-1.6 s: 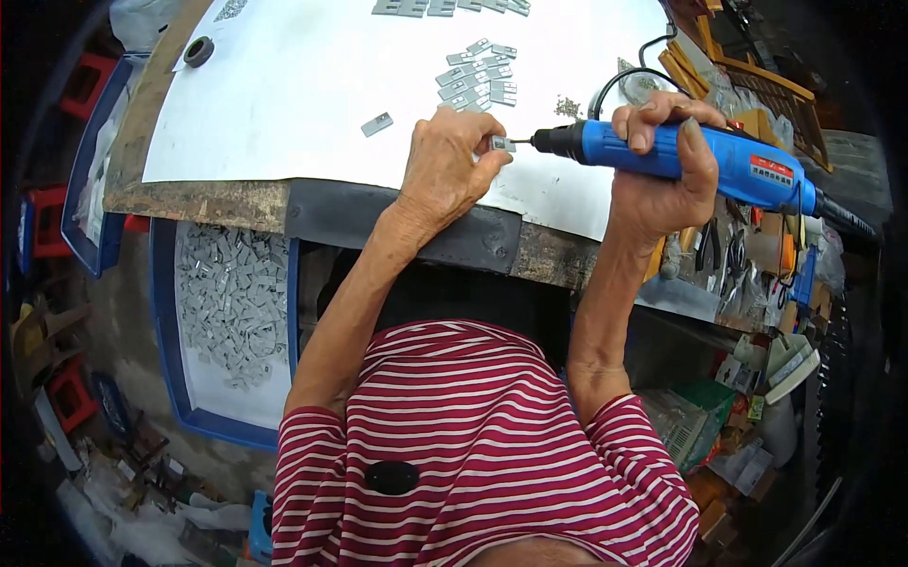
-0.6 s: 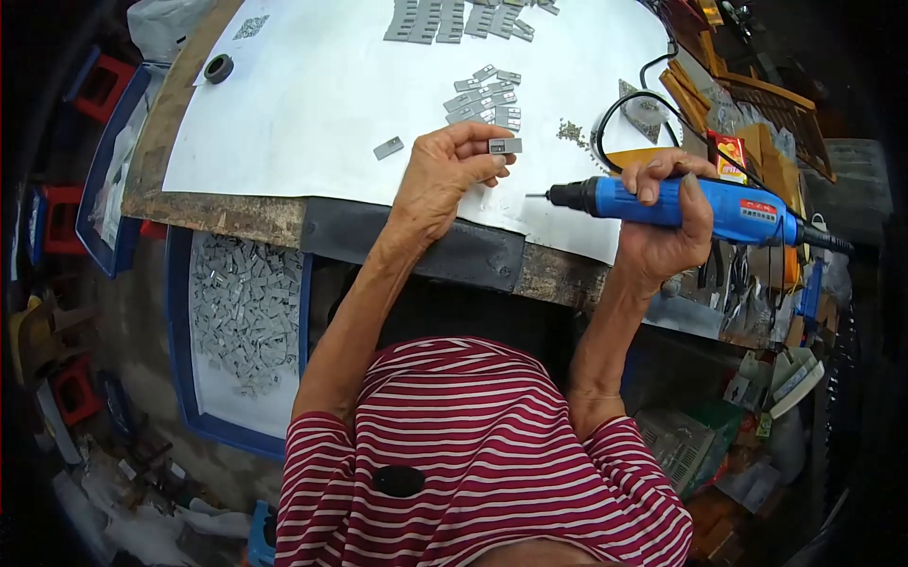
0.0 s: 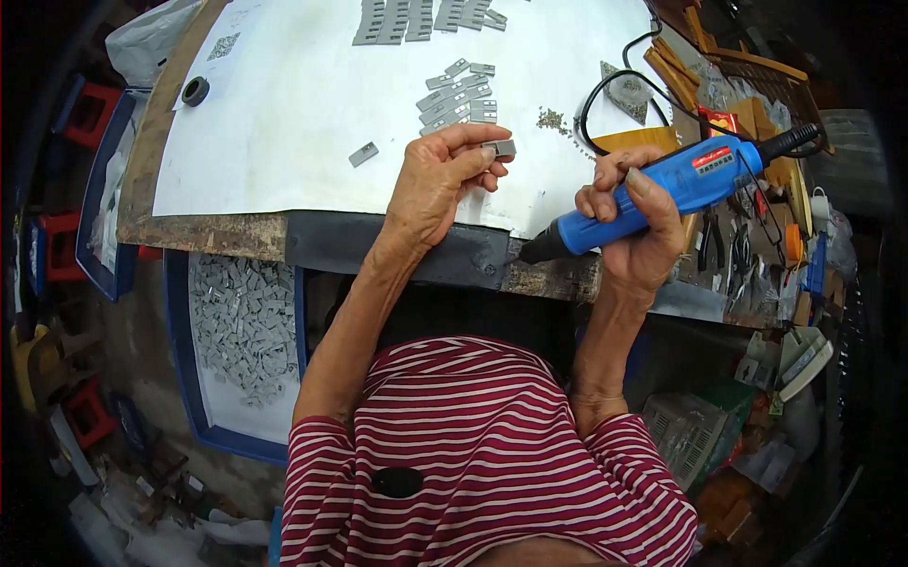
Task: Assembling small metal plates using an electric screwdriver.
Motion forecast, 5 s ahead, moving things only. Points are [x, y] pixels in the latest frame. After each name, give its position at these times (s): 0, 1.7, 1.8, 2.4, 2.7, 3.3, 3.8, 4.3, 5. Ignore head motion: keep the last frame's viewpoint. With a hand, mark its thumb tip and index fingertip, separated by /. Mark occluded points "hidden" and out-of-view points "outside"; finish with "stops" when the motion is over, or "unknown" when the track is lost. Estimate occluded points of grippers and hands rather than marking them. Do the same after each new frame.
blue electric screwdriver: [655, 191] [615, 220] [616, 221] [609, 217] [603, 216] [605, 216] [607, 216] [606, 218] [631, 223]
small gray metal plate: [499, 149] [361, 142] [361, 143] [400, 136] [404, 152] [416, 154] [432, 161] [422, 164] [291, 180]
left hand: [495, 153]/[504, 136] [373, 140]/[368, 126] [373, 139]/[371, 125] [391, 143]/[407, 141] [399, 153]/[410, 132] [398, 155]/[424, 138] [443, 176]/[437, 139] [432, 174]/[421, 141] [330, 164]/[337, 151]
right hand: [639, 181]/[630, 161] [608, 214]/[599, 189] [608, 214]/[600, 189] [598, 211]/[592, 189] [594, 208]/[586, 189] [597, 209]/[588, 190] [598, 211]/[589, 190] [601, 210]/[591, 191] [629, 219]/[616, 196]

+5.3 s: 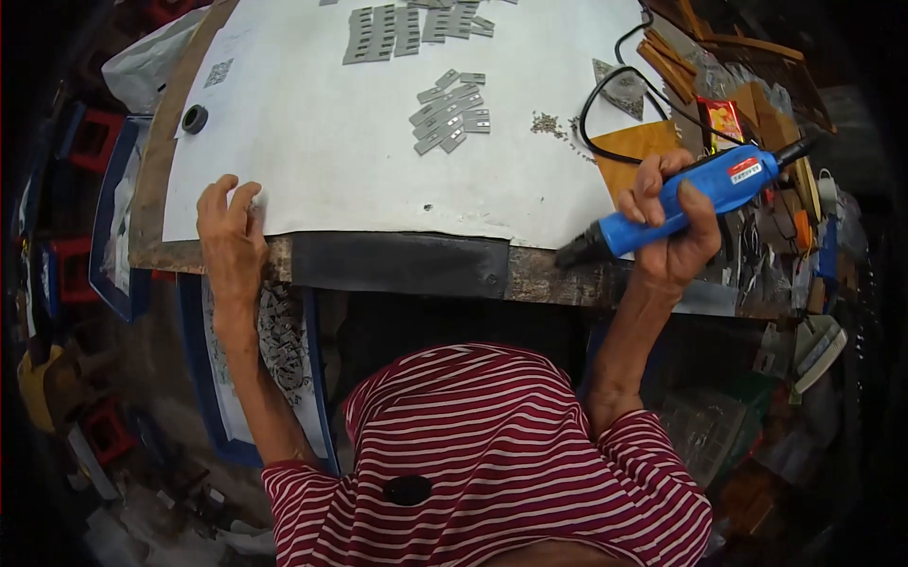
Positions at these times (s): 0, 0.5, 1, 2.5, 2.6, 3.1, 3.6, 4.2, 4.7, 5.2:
blue electric screwdriver: [678, 203] [726, 185] [720, 165] [711, 106] [700, 104] [698, 127] [697, 132] [701, 137] stops
left hand: [257, 205]/[261, 183] [500, 229]/[513, 143] [538, 196]/[550, 187] [560, 129]/[563, 91] [557, 132]/[562, 97] [549, 158]/[553, 134] [556, 152]/[553, 141] [557, 153]/[558, 142] [557, 155]/[559, 138] [458, 147]/[456, 133]
right hand: [691, 192]/[676, 167] [719, 153]/[733, 138] [694, 134]/[706, 126] [707, 88]/[704, 76] [671, 73]/[675, 68] [685, 97]/[690, 87] [702, 105]/[707, 95] [704, 112]/[705, 95] [711, 133]/[712, 105] [713, 130]/[711, 105]

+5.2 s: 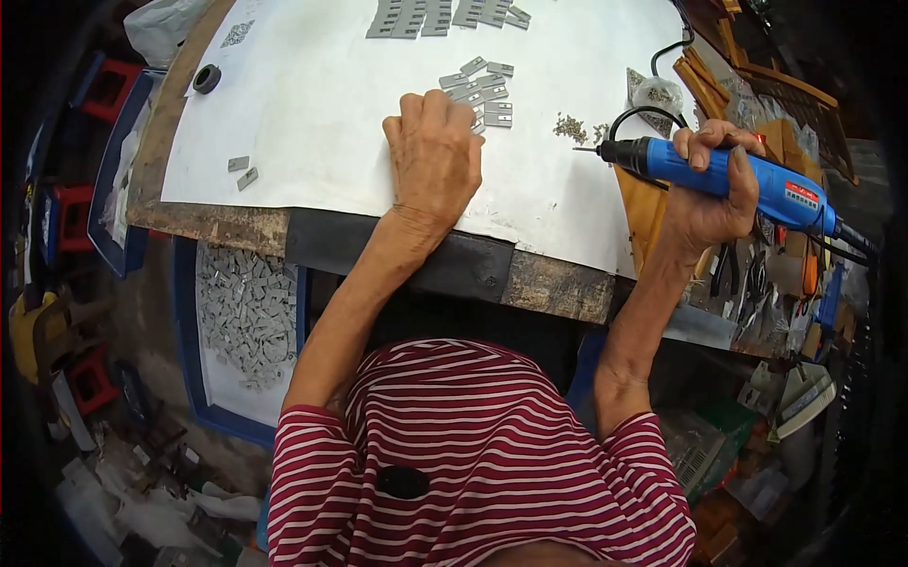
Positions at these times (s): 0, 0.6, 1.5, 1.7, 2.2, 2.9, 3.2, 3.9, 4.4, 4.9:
blue electric screwdriver: [724, 173] [707, 172] [605, 97] [598, 97] [595, 96] [579, 85] [568, 83] [619, 175] [716, 174] [731, 188]
left hand: [468, 140]/[467, 125] [479, 162]/[481, 149] [493, 165]/[492, 155] [492, 165]/[493, 155] [492, 165]/[492, 156] [488, 162]/[491, 151] [487, 165]/[491, 153] [495, 175]/[494, 173] [494, 176]/[490, 165] [490, 182]/[487, 166]
right hand: [740, 162]/[742, 137] [715, 155]/[720, 131] [548, 88]/[538, 63] [540, 87]/[529, 64] [538, 86]/[527, 63] [503, 96]/[510, 73] [491, 107]/[502, 84] [509, 190]/[539, 139] [679, 135]/[707, 117] [700, 151]/[710, 142]

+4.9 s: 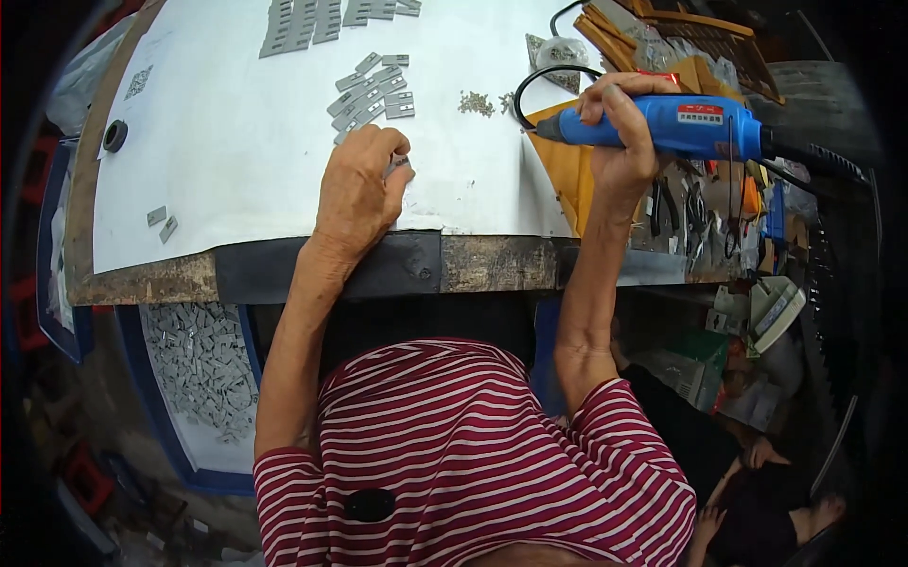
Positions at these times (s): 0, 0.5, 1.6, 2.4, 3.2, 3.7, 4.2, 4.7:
blue electric screwdriver: [653, 125] [649, 123] [583, 86] [594, 92] [619, 125] [612, 133] [607, 130] [606, 138]
small gray metal plate: [397, 164] [398, 166] [273, 162] stops
left hand: [406, 173]/[400, 158] [403, 172]/[401, 160] [404, 146]/[404, 120] [422, 132]/[415, 123] [394, 137]/[402, 126] [392, 145]/[406, 135] stops
right hand: [613, 96]/[622, 85] [609, 98]/[612, 88] [567, 59]/[570, 47] [598, 68]/[597, 53] [657, 112]/[645, 80] [649, 120]/[636, 85] [636, 119]/[636, 76] [643, 130]/[629, 87]

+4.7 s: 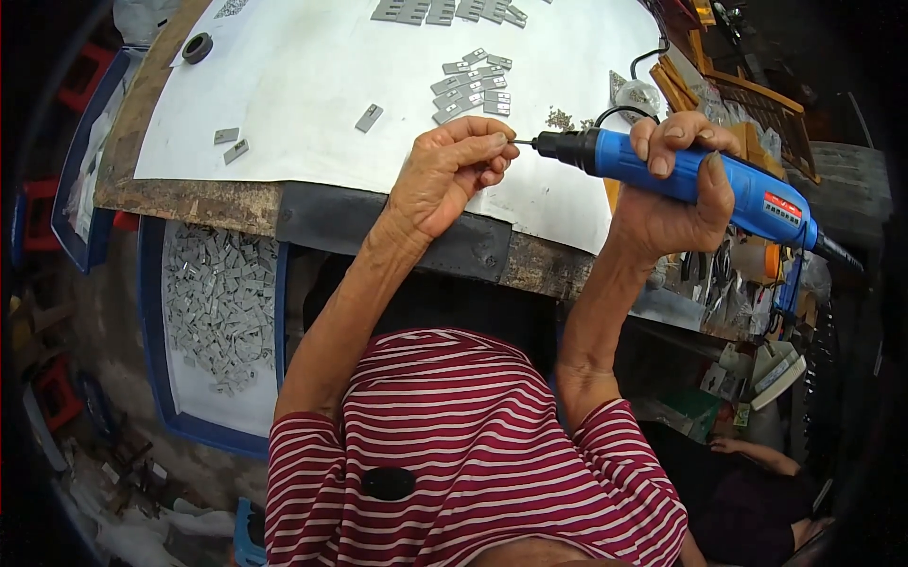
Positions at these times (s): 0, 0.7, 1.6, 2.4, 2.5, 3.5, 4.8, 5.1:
blue electric screwdriver: [688, 176] [692, 179] [677, 171] [665, 178] stops
left hand: [496, 136]/[508, 134] [495, 136]/[514, 140] [505, 527]/[518, 471] [378, 122]/[389, 108] [375, 123]/[386, 109] [334, 147]/[345, 122] [208, 177]/[199, 173] [260, 139]/[258, 126]
right hand: [717, 176]/[714, 141] [717, 173]/[726, 144] [693, 164]/[703, 132] [682, 164]/[683, 135] [682, 165]/[684, 136] [689, 168]/[692, 143] [681, 171]/[681, 141] [683, 172]/[682, 142]

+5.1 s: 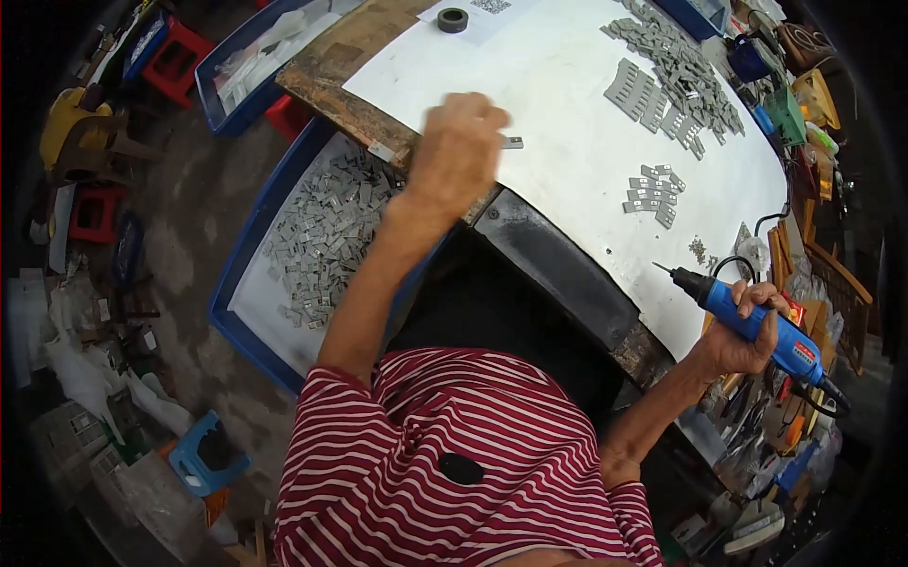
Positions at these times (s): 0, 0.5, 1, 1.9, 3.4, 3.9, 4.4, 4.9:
blue electric screwdriver: [755, 323] [754, 322] [758, 323] [760, 323] [757, 310] [760, 306] [758, 262] [752, 229]
left hand: [491, 138]/[494, 126] [406, 152]/[407, 146] [540, 182]/[552, 172] [618, 212]/[619, 197] [643, 255]/[644, 246] [635, 245]/[640, 228] [619, 222]/[623, 205] [619, 217]/[620, 209]
right hand: [769, 322]/[777, 300] [771, 320]/[779, 300] [772, 320]/[784, 302] [768, 319]/[777, 300] [769, 302]/[779, 288] [773, 297]/[780, 282] [752, 236]/[761, 222] [726, 200]/[731, 188]

